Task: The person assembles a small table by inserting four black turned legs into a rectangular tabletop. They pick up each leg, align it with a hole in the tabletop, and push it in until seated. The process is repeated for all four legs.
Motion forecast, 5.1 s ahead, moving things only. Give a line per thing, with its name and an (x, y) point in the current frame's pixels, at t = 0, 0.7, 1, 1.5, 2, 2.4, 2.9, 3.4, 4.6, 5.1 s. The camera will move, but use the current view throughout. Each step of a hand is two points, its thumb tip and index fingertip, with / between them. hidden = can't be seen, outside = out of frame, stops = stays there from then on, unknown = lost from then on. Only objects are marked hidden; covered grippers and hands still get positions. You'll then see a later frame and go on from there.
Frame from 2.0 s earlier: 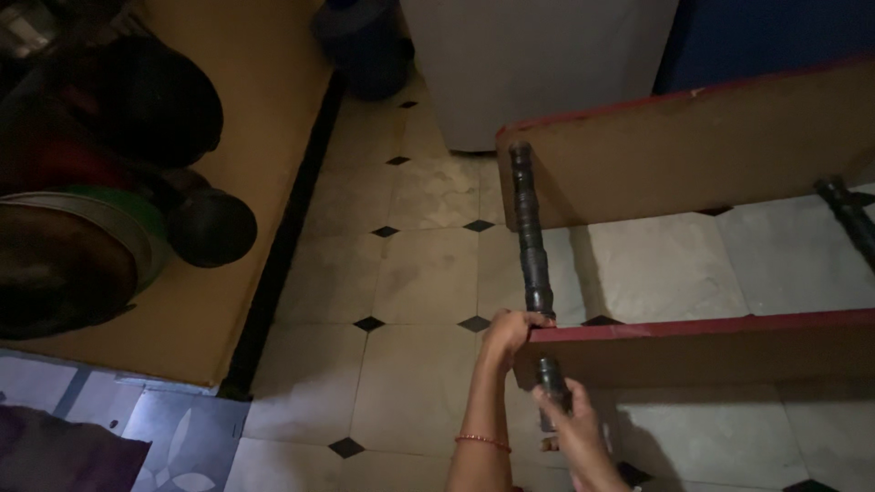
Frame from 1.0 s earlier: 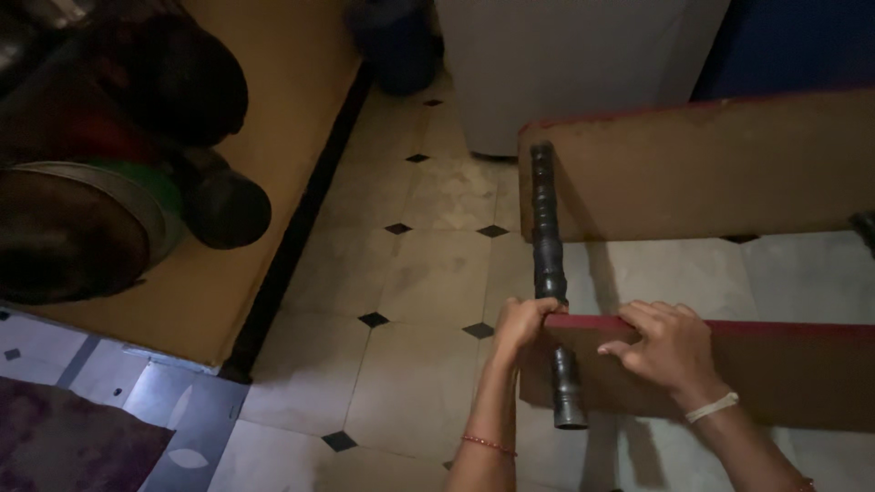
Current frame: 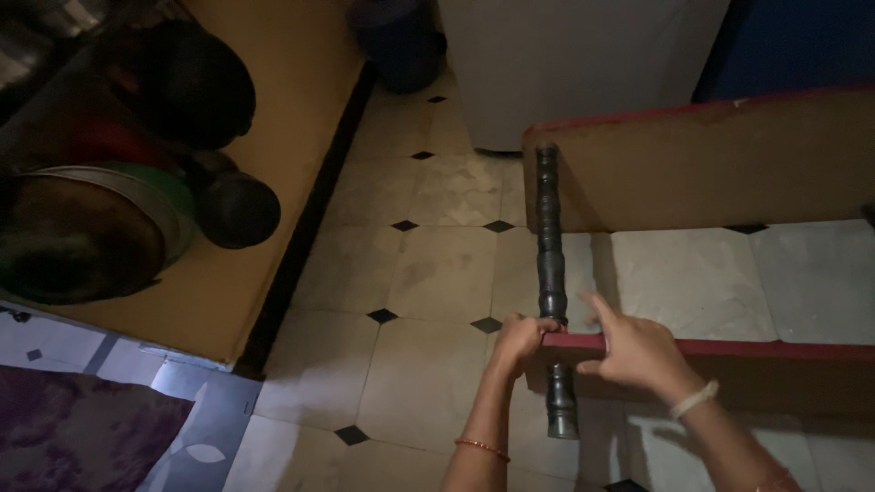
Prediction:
left hand: (555, 322)/(558, 329) (553, 319)/(538, 331) (556, 330)/(557, 323) (568, 313)/(562, 323) (568, 320)/(561, 326) (564, 323)/(562, 324) (562, 325)/(562, 326) stops
right hand: (574, 366)/(585, 302) (536, 309)/(542, 308) (536, 311)/(547, 312) (565, 372)/(591, 361) (575, 368)/(546, 379) (578, 391)/(545, 392) (562, 392)/(560, 389) (560, 392)/(561, 390) (565, 392)/(550, 392) (555, 386)/(550, 392)

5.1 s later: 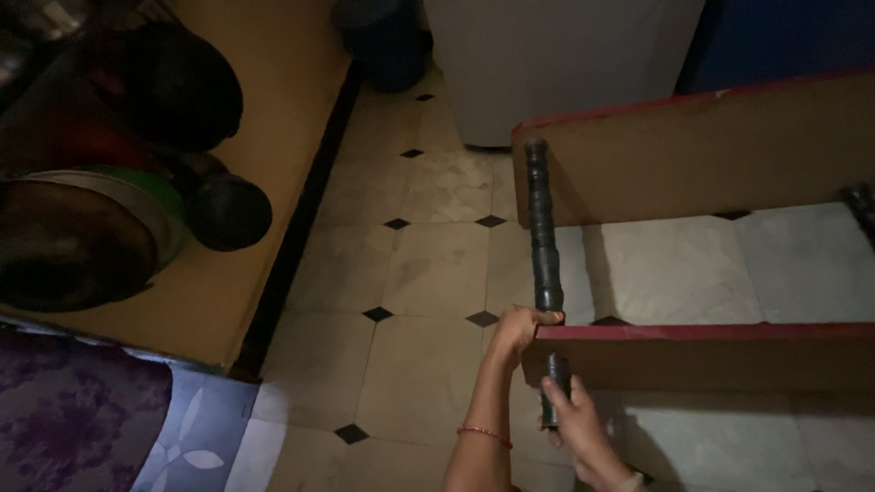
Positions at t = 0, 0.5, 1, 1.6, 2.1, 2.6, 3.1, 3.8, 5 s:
right hand: (547, 379)/(543, 385) (543, 377)/(554, 375) (553, 378)/(555, 382) (538, 378)/(554, 375) (551, 378)/(552, 388) (557, 375)/(559, 383) (563, 377)/(551, 387) (570, 381)/(539, 386) (560, 394)/(542, 395)

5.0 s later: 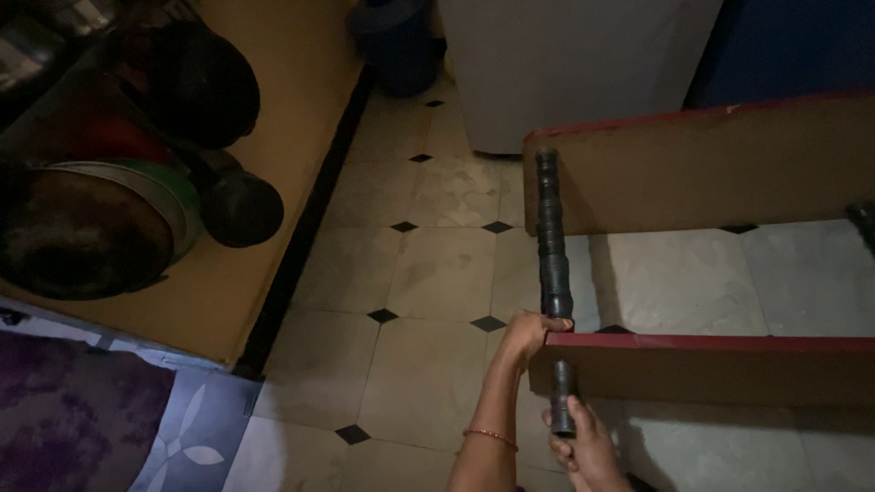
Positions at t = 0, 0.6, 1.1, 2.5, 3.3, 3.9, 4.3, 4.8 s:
right hand: (573, 403)/(554, 403) (562, 394)/(567, 393) (576, 398)/(576, 398) (555, 392)/(555, 393) (553, 387)/(554, 389) (563, 396)/(557, 395) (559, 399)/(563, 389) (549, 416)/(574, 388)

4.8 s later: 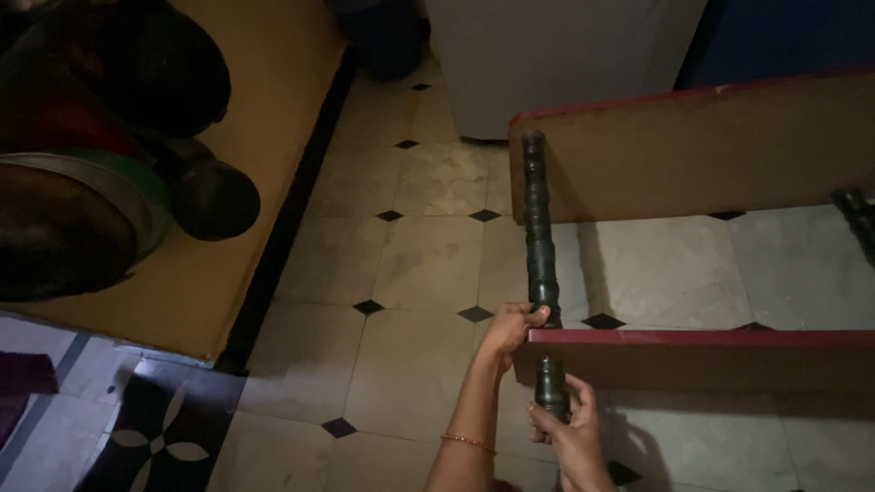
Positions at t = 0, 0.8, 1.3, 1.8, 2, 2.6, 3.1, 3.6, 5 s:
short black turned leg: (551, 390) (547, 393) (547, 391) (547, 400) (549, 405) (551, 398) (552, 403) (562, 413) (557, 385)
brown board with red edge: (700, 359) (692, 358) (691, 360) (690, 363) (690, 361) (689, 348) (678, 350) (681, 358) (702, 338)
left hand: (549, 310)/(547, 322) (543, 305)/(548, 317) (547, 310)/(546, 323) (546, 318)/(545, 328) (548, 322)/(549, 331) (543, 316)/(547, 319) (545, 321)/(550, 329) (553, 336)/(555, 341) (555, 318)/(556, 327)
right hand: (531, 408)/(555, 379) (544, 404)/(561, 390) (561, 399)/(548, 382) (562, 403)/(550, 387) (563, 407)/(555, 391) (546, 436)/(543, 390) (549, 445)/(542, 400) (558, 457)/(547, 411) (534, 389)/(542, 382)

